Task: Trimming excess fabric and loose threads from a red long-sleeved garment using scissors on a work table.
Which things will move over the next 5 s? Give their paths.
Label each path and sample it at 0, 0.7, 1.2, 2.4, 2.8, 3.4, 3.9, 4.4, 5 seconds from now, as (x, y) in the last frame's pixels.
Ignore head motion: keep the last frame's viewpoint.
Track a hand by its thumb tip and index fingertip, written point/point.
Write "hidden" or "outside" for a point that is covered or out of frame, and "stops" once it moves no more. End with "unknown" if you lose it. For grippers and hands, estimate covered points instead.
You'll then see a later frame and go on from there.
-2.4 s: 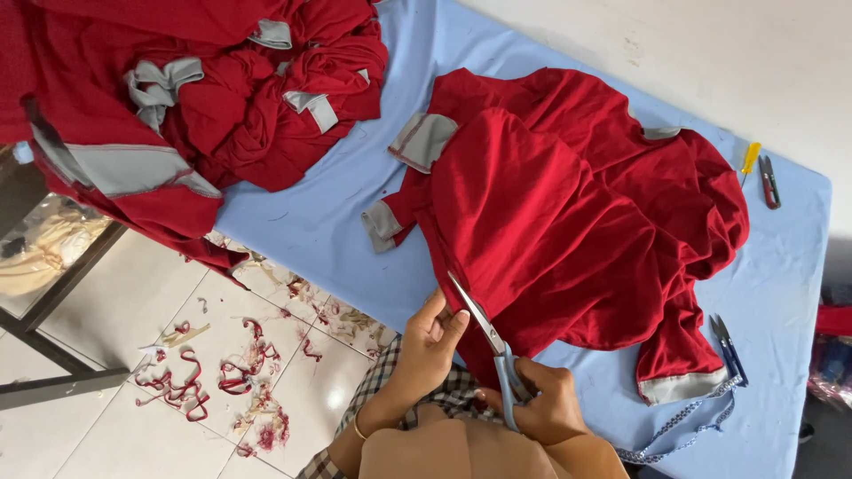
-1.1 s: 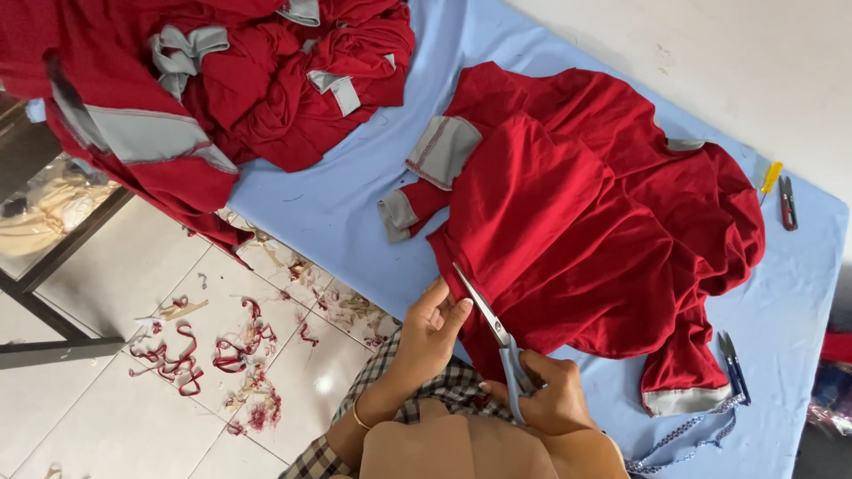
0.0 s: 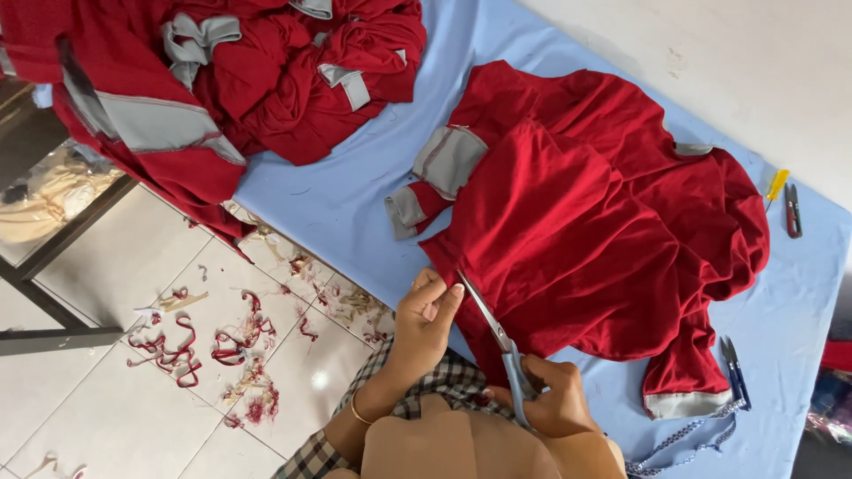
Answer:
large scissors with light blue handles: (505, 342) (503, 341) (505, 341) (506, 347) (508, 346) (509, 350) (510, 356) (519, 382) (492, 379)
red long-sleeved garment with grey trim: (596, 222) (599, 220) (603, 219) (614, 221) (616, 222) (618, 223) (623, 224) (619, 223) (616, 226)
left hand: (458, 289)/(433, 314) (459, 291)/(451, 311) (468, 300)/(453, 318) (473, 300)/(476, 313) (476, 302)/(476, 317) (473, 295)/(458, 324) (463, 286)/(464, 268) (437, 277)/(443, 276) (438, 284)/(441, 286)
right hand: (486, 394)/(519, 391) (488, 392)/(517, 385) (492, 380)/(511, 381) (483, 397)/(517, 391) (490, 381)/(520, 393) (490, 386)/(519, 398) (492, 393)/(520, 405) (523, 445)/(529, 440) (488, 432)/(506, 437)

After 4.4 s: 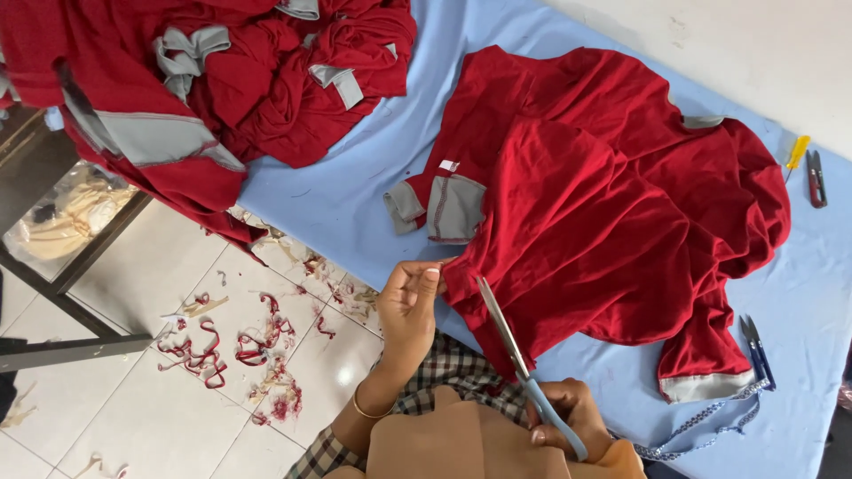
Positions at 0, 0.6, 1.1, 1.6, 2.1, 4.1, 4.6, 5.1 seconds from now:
large scissors with light blue handles: (523, 373) (495, 370) (503, 371) (533, 367) (511, 376) (490, 348) hidden hidden
left hand: (433, 271)/(441, 270) (434, 278)/(438, 281) (401, 271)/(421, 272) (465, 296)/(459, 266) (434, 276)/(438, 276) (446, 276)/(458, 283) (454, 282)/(467, 287) (449, 284)/(460, 286)
right hand: (529, 435)/(537, 429) (492, 424)/(511, 428) (496, 427)/(514, 430) (529, 415)/(541, 423) (511, 423)/(528, 431) (521, 437)/(492, 447) unknown

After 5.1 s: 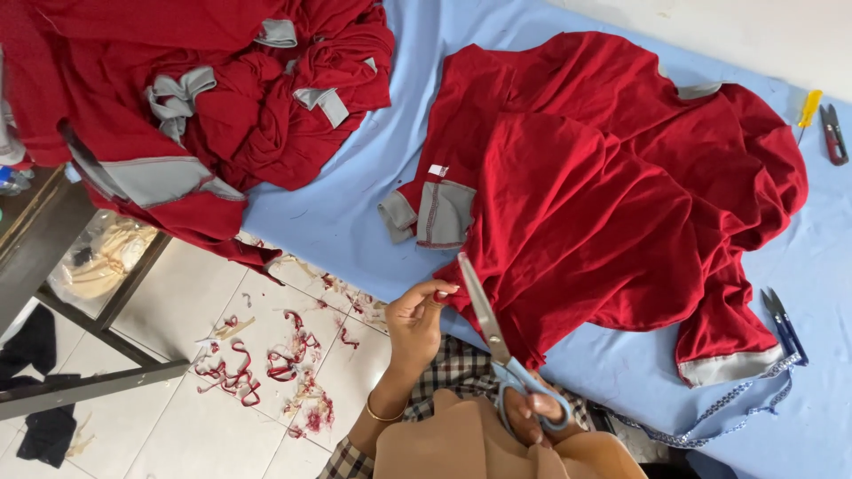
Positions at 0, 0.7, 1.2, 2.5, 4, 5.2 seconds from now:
large scissors with light blue handles: hidden (543, 346) (481, 258) (534, 288) (539, 374) (533, 370)
left hand: (445, 287)/(455, 288) (428, 294)/(437, 286) (420, 288)/(431, 281) (458, 301)/(464, 295) (482, 312)/(486, 294) (485, 316)/(488, 300)

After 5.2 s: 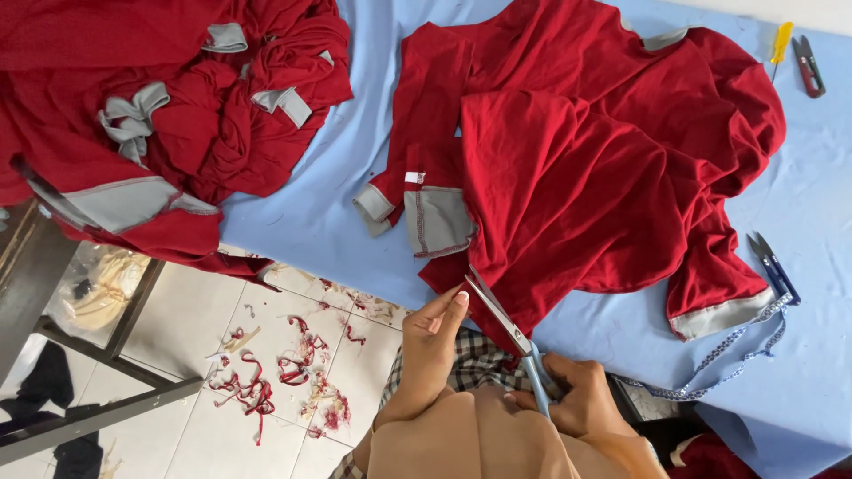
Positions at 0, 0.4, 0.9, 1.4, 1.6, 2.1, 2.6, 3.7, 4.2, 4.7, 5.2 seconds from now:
large scissors with light blue handles: (523, 346) (522, 345) (549, 336) (546, 248) (609, 284) (644, 345) (647, 318) outside outside (619, 324) (588, 316)
red long-sleeved garment with grey trim: (586, 153) (585, 153) (584, 156) (586, 156) (583, 161) (584, 164) (588, 163) (608, 178) (612, 66) (560, 180) (558, 176)
left hand: (463, 300)/(467, 283) (461, 299)/(466, 283) (456, 298)/(462, 280) (465, 306)/(472, 293) (450, 296)/(463, 289) (355, 286)/(361, 291) (475, 301)/(473, 312) (482, 202)/(512, 205) outside (404, 134)/(401, 115) (484, 95)/(478, 63)
right hand: (511, 394)/(545, 397) (512, 385)/(539, 393) (515, 385)/(536, 363) (490, 301)/(511, 293) (538, 331)/(560, 322) (596, 388)/(620, 396) (584, 359)/(604, 356) (786, 411)/(825, 366) outside (598, 365)/(601, 357) (570, 362)/(577, 354)

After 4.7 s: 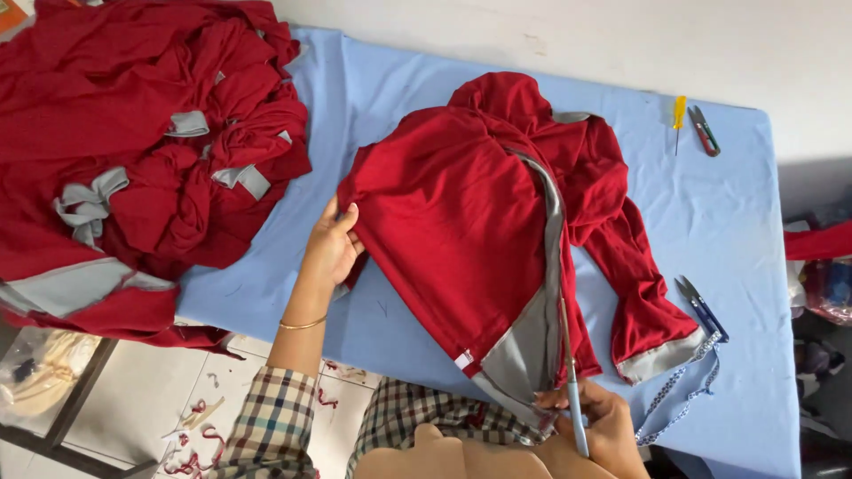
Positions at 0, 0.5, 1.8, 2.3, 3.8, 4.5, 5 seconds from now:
large scissors with light blue handles: (570, 373) (542, 366) (551, 368) (566, 406) (526, 419) stops
red long-sleeved garment with grey trim: (506, 237) (504, 233) (490, 227) stops
left hand: (358, 204)/(355, 186) (427, 168)/(419, 142) (191, 400)/(106, 423) (441, 368)/(467, 373) (457, 369)/(465, 355) stops
right hand: (555, 416)/(556, 407) (529, 415)/(535, 405) (534, 419)/(544, 412) (535, 431)/(547, 431) (520, 468)/(550, 466) (561, 476)/(555, 459) (560, 475)/(554, 457)

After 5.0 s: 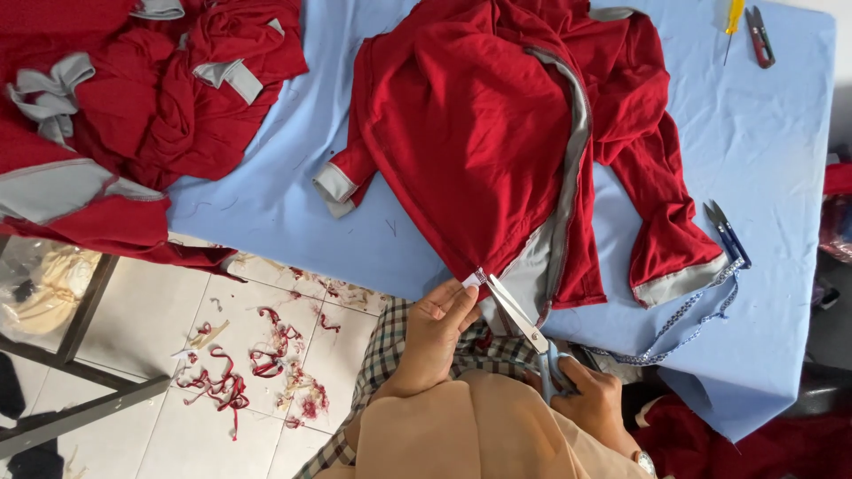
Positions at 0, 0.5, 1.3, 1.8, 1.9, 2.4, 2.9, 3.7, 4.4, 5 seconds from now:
right hand: (566, 394)/(562, 378) (530, 385)/(571, 394) (517, 376)/(554, 368) (515, 372)/(559, 375) (520, 371)/(558, 372) (527, 374)/(568, 377) (528, 372)/(563, 368) (528, 380)/(559, 378) (515, 368)/(557, 372) (522, 366)/(559, 377)

